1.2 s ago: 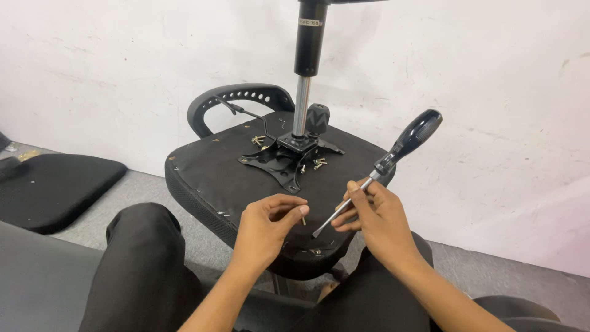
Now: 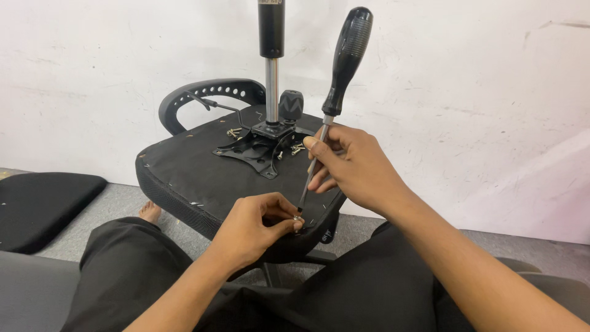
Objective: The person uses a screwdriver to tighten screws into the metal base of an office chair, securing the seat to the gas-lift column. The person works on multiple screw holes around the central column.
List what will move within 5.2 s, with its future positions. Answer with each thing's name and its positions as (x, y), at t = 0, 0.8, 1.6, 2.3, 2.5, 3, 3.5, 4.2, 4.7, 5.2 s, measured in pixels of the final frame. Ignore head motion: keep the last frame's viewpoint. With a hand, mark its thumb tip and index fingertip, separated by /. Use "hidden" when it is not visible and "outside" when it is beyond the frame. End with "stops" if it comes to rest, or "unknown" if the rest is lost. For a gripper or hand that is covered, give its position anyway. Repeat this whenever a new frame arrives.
black-handled screwdriver: (331, 111) (319, 118) (314, 118) (313, 120) (319, 121) (317, 119) (315, 119) (323, 121) (314, 118) (317, 120)
left hand: (301, 224)/(296, 218) (301, 222)/(294, 216) (318, 210)/(314, 202) (311, 212)/(306, 203) (310, 212)/(307, 204) (305, 210)/(303, 207) (305, 210)/(305, 198) (309, 219)/(305, 209) (314, 206)/(307, 198) (331, 140)/(308, 130)
right hand: (306, 140)/(313, 161) (298, 152)/(305, 169) (297, 155)/(304, 170) (295, 159)/(304, 173) (301, 148)/(302, 159) (313, 132)/(311, 117) (311, 133)/(315, 116) (318, 128)/(318, 99) (313, 114)/(308, 109) (310, 119)/(317, 112)

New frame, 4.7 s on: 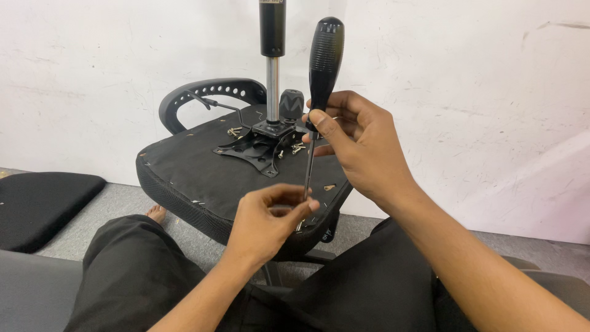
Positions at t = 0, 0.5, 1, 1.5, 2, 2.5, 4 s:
left hand: (316, 206)/(308, 198) (332, 140)/(310, 130) (329, 132)/(320, 117) (343, 177)/(308, 133) (298, 223)/(290, 212) stops
right hand: (315, 114)/(310, 109) (312, 119)/(319, 113) (321, 109)/(317, 103) (313, 118)/(314, 95) (312, 115)/(315, 88) stops

